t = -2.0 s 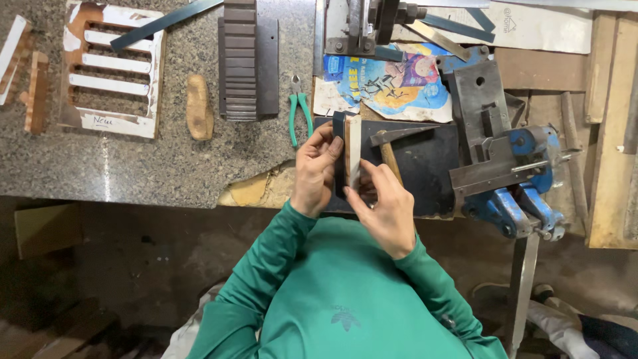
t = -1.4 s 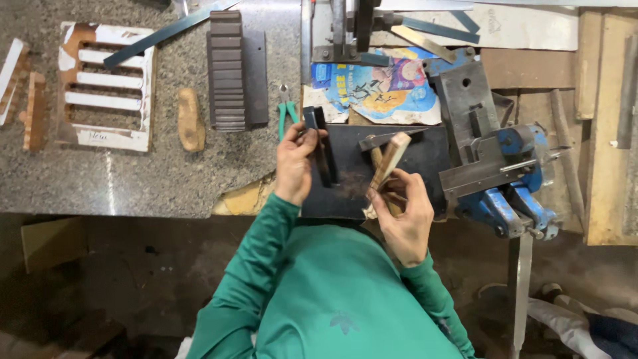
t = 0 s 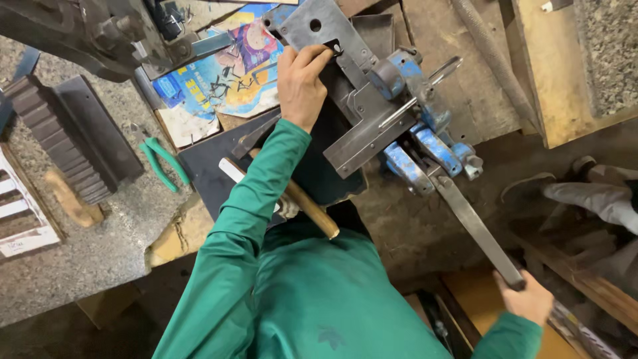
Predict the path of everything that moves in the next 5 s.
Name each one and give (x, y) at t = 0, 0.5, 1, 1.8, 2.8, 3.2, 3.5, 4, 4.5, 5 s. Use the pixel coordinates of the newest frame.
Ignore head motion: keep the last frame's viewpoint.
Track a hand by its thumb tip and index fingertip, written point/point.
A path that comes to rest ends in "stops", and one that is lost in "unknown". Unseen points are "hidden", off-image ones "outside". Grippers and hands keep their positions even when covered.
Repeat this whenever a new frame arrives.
bent dark steel strip loop: (330, 52) (325, 62) (335, 56) (326, 55) (162, 200) (174, 211) (179, 211) (169, 224) (141, 251) (189, 257)
white-faced wooden template bar: (249, 184) (249, 184) (249, 184) (249, 184) (271, 183) (197, 215) (175, 219) (183, 224) (175, 236) (185, 263)
long steel lever handle of the blue cutter: (480, 232) (467, 238) (476, 237) (474, 236) (470, 267) stops
left hand: (314, 74)/(327, 54) (314, 75)/(328, 56) (315, 75)/(332, 58) (316, 69)/(333, 55) (129, 192)/(127, 156) (150, 205)/(145, 177) (161, 206)/(160, 176) (149, 218)/(158, 189) (103, 236)/(104, 180) (92, 283)/(120, 217)
right hand: (498, 276)/(514, 276) (493, 282)/(512, 278) (499, 287)/(517, 286) (495, 280)/(512, 278) (279, 193)/(282, 178) (220, 241)/(219, 208) (209, 249)/(200, 222) (216, 254)/(210, 230) (242, 256)/(233, 217) (247, 254)/(236, 221)

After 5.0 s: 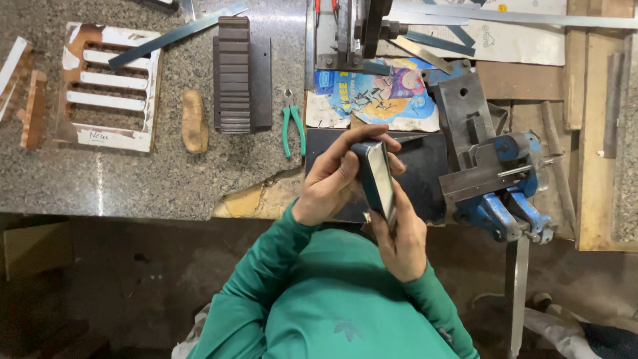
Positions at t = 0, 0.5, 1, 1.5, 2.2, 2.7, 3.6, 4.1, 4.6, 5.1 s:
bent dark steel strip loop: (369, 183) (380, 205) (379, 202) (367, 218) (333, 171) (398, 122) (451, 106) (444, 111) (444, 108) (445, 102)
white-faced wooden template bar: (380, 182) (389, 214) (387, 209) (369, 223) (362, 175) (348, 174) stops
long steel lever handle of the blue cutter: (517, 296) (517, 296) (517, 296) (517, 296) (517, 296) (517, 296) (485, 292) (483, 302) (479, 291) (497, 291)
left hand: (348, 158)/(379, 125) (357, 187)/(381, 169) (353, 173)/(376, 162) (356, 188)/(374, 177) (339, 163)/(338, 151) (404, 132)/(407, 113) (435, 114)/(452, 105) (428, 115)/(447, 107) (429, 117)/(446, 110) (426, 105)/(445, 103)
right hand: (375, 211)/(393, 177) (381, 225)/(412, 202) (381, 223)/(408, 199) (379, 256)/(371, 239) (352, 195)/(360, 184) (458, 237)/(477, 231) (487, 334)/(499, 344) (488, 344)/(505, 348) (482, 343)/(496, 345) (494, 341)/(507, 345)

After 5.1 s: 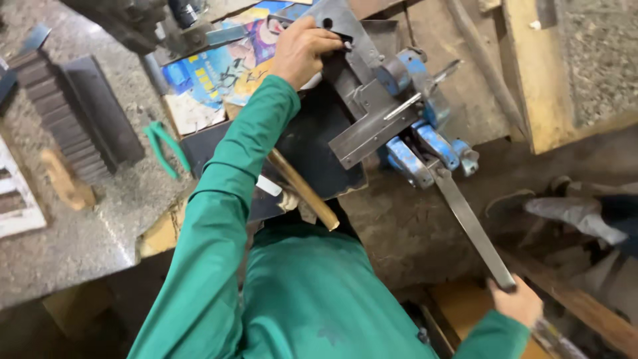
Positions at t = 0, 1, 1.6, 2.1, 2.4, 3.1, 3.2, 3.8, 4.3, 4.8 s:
bent dark steel strip loop: (340, 42) (152, 173) (147, 189) (91, 224) (142, 206) (154, 232) (170, 234) (154, 254) (169, 232) (170, 209)
white-faced wooden template bar: (257, 179) (256, 174) (128, 189) (157, 196) (153, 208) (160, 230) (175, 232) (158, 259) (173, 233) (175, 205)
long steel lever handle of the blue cutter: (475, 228) (457, 250) stops
left hand: (320, 54)/(338, 43) (116, 161)/(112, 123) (128, 185)/(123, 145) (66, 220)/(79, 189) (41, 227)/(57, 152) (30, 264)/(65, 186) (50, 264)/(90, 197) (52, 272)/(107, 223) (91, 234)/(133, 185) (110, 206)/(142, 177)
right hand: (484, 277)/(501, 276) (268, 192)/(268, 169) (161, 229)/(142, 205) (185, 235)/(168, 211) (216, 236)/(206, 202) (220, 236)/(210, 192) (230, 235)/(225, 190) (207, 242)/(190, 229) (210, 234)/(195, 214) (206, 221)/(202, 192)

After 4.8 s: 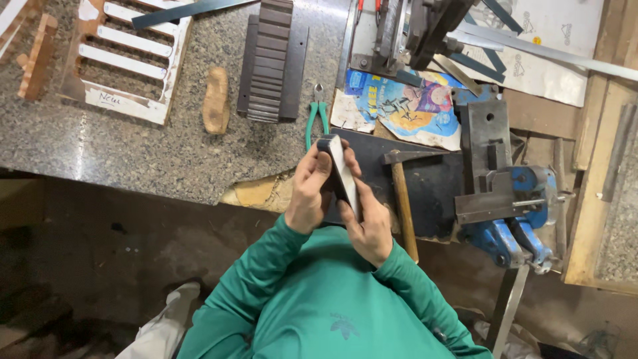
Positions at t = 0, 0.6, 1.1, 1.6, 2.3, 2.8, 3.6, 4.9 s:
bent dark steel strip loop: (336, 179) (284, 157) (281, 137) (280, 133) (284, 136) (280, 135) (279, 160) (384, 236)
white-faced wooden template bar: (344, 178) hidden hidden hidden hidden hidden (282, 163) (397, 243)
wooden-handled hammer: (401, 189) (401, 189) (398, 173) (307, 139) (276, 113) (275, 116) (388, 181) (382, 193)
left hand: (324, 153)/(346, 144) (283, 142)/(290, 138) (278, 138)/(281, 137) (279, 137)/(280, 135) (282, 141)/(281, 135) (279, 142)/(280, 137) (264, 146)/(289, 141) (378, 253)/(383, 208)
right hand: (343, 203)/(352, 178) (369, 169)/(392, 148) (408, 180)/(407, 169) (308, 154)/(310, 144) (302, 135)/(299, 110) (293, 139)/(291, 119) (396, 191)/(404, 174) (395, 257)/(417, 228)

